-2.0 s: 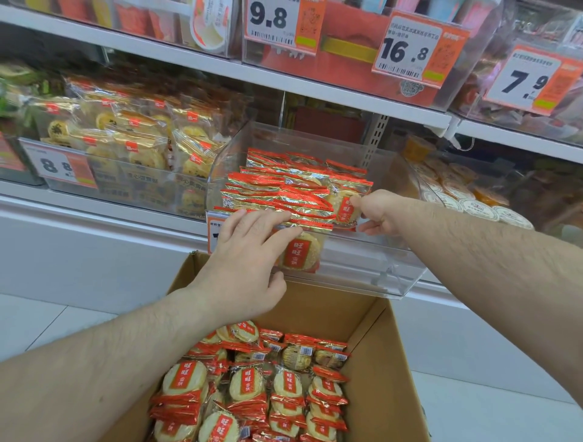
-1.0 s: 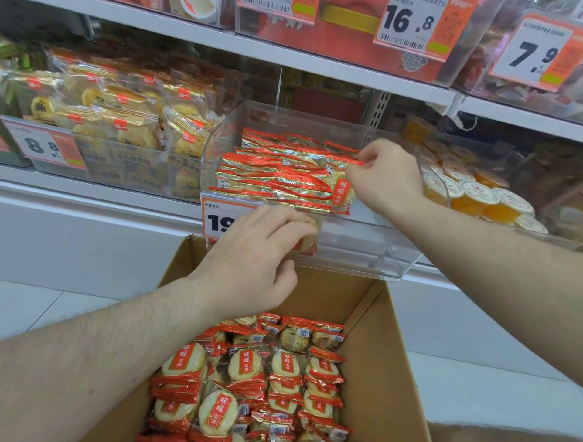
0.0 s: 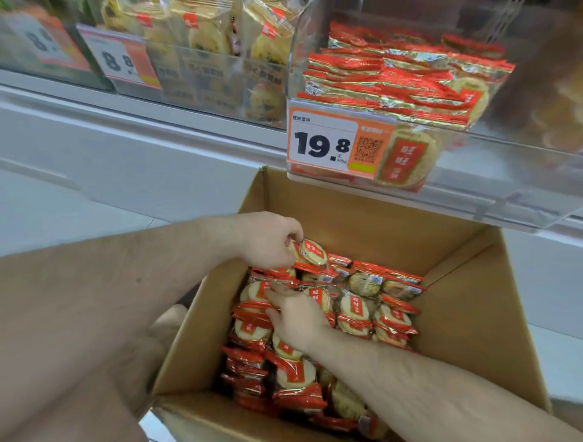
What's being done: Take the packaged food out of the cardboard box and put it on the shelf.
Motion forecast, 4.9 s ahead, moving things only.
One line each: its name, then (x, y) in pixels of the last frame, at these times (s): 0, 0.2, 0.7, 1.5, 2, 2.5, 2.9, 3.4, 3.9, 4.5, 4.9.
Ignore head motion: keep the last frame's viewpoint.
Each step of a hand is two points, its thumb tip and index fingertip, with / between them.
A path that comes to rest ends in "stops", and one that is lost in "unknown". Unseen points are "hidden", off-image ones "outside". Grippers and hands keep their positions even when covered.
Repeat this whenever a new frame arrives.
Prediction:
bunch of red-wrapped rice cracker packs: (290, 255) (300, 257) (282, 255) (306, 251) (372, 254) (415, 217) (545, 84) (504, 99) (463, 109) (464, 107) (461, 113)
left hand: (291, 259)/(300, 241) (297, 249)/(291, 226) (283, 246)/(303, 226) (324, 203)/(318, 214) (378, 272)/(395, 211) (422, 237)/(512, 92) (447, 156)/outside (384, 191)/(414, 122) (381, 194)/(411, 142) stops
right hand: (269, 307)/(265, 284) (304, 294)/(305, 270) (318, 267)/(321, 252) (356, 248)/(361, 270) (397, 230)/(392, 230) (400, 226)/(416, 152) (565, 83)/outside (505, 85)/(526, 69) (449, 126)/(500, 59) (446, 125)/(497, 78) (447, 107)/(482, 103)

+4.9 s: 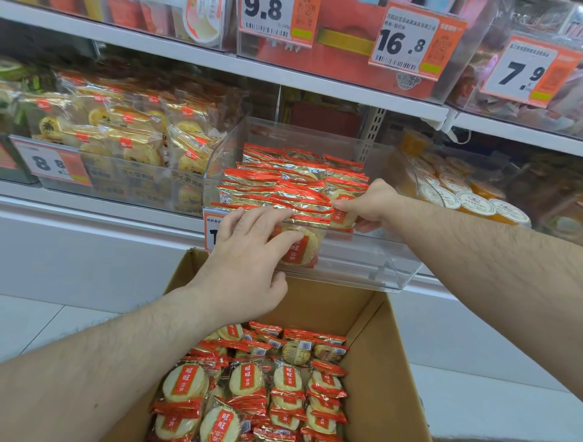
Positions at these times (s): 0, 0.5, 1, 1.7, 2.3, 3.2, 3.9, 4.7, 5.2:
bunch of red-wrapped rice cracker packs: hidden (229, 333) (224, 332) (218, 331) (209, 322) (244, 334) (296, 312) (389, 193) (348, 220)
left hand: (280, 274)/(296, 238) (280, 271)/(297, 235) (280, 317)/(293, 297) (218, 330)/(230, 311) (201, 316)/(210, 280) (247, 298)/(248, 314) (294, 322)/(309, 233) (283, 268)/(291, 215) (276, 275)/(288, 228)
right hand: (330, 204)/(355, 200) (331, 204)/(368, 192) (299, 269)/(306, 272) (176, 417)/(186, 369) (216, 356)/(222, 317) (300, 338)/(295, 339) (291, 331)/(311, 251) (388, 197)/(398, 185) (343, 221)/(351, 194)

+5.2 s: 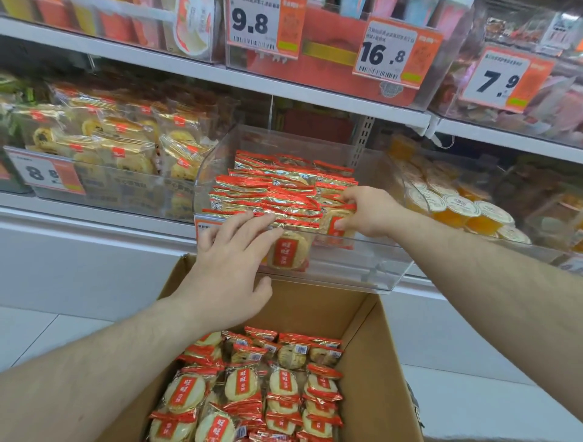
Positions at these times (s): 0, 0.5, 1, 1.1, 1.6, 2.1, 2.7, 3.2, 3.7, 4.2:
bunch of red-wrapped rice cracker packs: (338, 224) (332, 224) (332, 227) (333, 227) (334, 256) (340, 258) (366, 244) (366, 238) (366, 240) (335, 240)
left hand: (267, 279)/(278, 233) (268, 279)/(279, 233) (269, 279)/(280, 233) (269, 279)/(281, 233) (263, 295)/(277, 263) (279, 283)/(296, 234) (273, 284)/(289, 239) (273, 285)/(290, 241) (271, 285)/(288, 244) (269, 287)/(287, 247)
right hand: (332, 225)/(341, 198) (324, 220)/(342, 192) (320, 225)/(346, 175) (322, 225)/(348, 179) (320, 208)/(326, 206) (305, 263)/(336, 245) (374, 255)/(359, 249) (380, 219)/(365, 217) (376, 208)/(375, 220) (341, 227)/(345, 222)

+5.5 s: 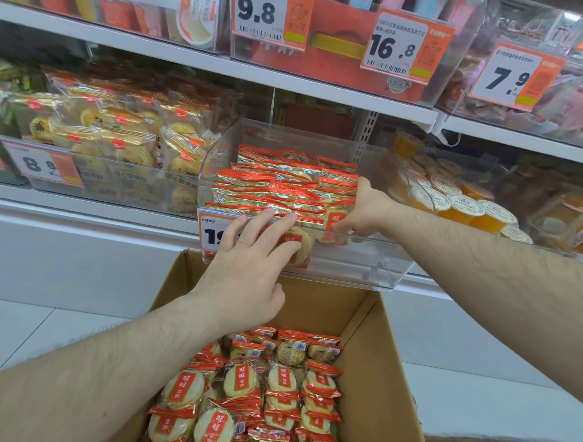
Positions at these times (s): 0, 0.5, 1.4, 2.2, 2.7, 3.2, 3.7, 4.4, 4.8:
bunch of red-wrapped rice cracker packs: hidden hidden hidden (197, 330) (199, 319) (191, 312) (203, 313) (270, 295) (306, 285)
left hand: (276, 287)/(292, 248) (275, 282)/(291, 246) (278, 280)/(295, 246) (205, 313)/(210, 287) (206, 296)/(199, 277) (178, 326)/(204, 294) (190, 333)/(223, 282) (267, 314)/(281, 249) (296, 305)/(333, 237)
right hand: (328, 230)/(351, 189) (333, 219)/(355, 187) (336, 214)/(369, 189) (200, 357)/(214, 324) (211, 329)/(210, 311) (205, 362)/(205, 345) (279, 331)/(273, 309) (298, 311)/(296, 283) (300, 305)/(304, 247)

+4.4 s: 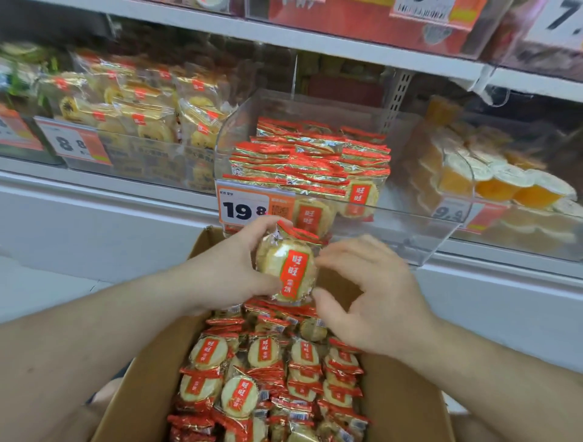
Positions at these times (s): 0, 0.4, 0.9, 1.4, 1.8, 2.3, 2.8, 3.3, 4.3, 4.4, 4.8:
bunch of red-wrapped rice cracker packs: (289, 268) (325, 258) (393, 187) (361, 209) (359, 210) (361, 211) (365, 216) stops
bunch of red-wrapped rice cracker packs: hidden hidden hidden hidden hidden hidden hidden (223, 308) (227, 313) (227, 307) (279, 307)
left hand: (286, 287)/(299, 222) (315, 278)/(353, 204) (294, 254)/(313, 199) (287, 257)/(311, 202) (290, 256)/(311, 202) (296, 247)/(317, 200) (250, 301)/(264, 282) (225, 305)/(237, 287) (233, 288)/(245, 283) (238, 274)/(245, 279) (298, 271)/(297, 276)
right hand: (317, 284)/(316, 256) (319, 279)/(324, 219) (394, 193)/(405, 173) (356, 202)/(366, 167) (355, 204)/(363, 172) (359, 204)/(370, 150) (277, 308)/(277, 309) (225, 368)/(217, 348) (249, 401)/(266, 359) (262, 376)/(279, 336) (274, 347)/(288, 288)

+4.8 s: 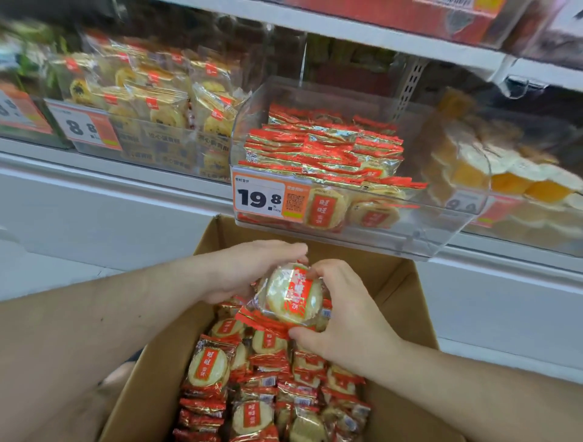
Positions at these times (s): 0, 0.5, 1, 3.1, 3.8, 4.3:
bunch of red-wrapped rice cracker packs: (377, 210) (377, 210) (381, 196) (375, 198) (372, 180) hidden
bunch of red-wrapped rice cracker packs: (293, 294) (340, 262) (393, 280) (464, 156) (385, 209) (380, 213)
left hand: (313, 259)/(310, 264) (340, 281)/(360, 180) (398, 169)/(423, 178) (371, 183)/(378, 164) (382, 140)/(385, 146) (386, 203)/(386, 182)
right hand: (288, 333)/(302, 276) (331, 291)/(334, 219) (400, 298)/(396, 260) (457, 177)/(475, 137) (395, 191)/(409, 184) (399, 197)/(389, 192)

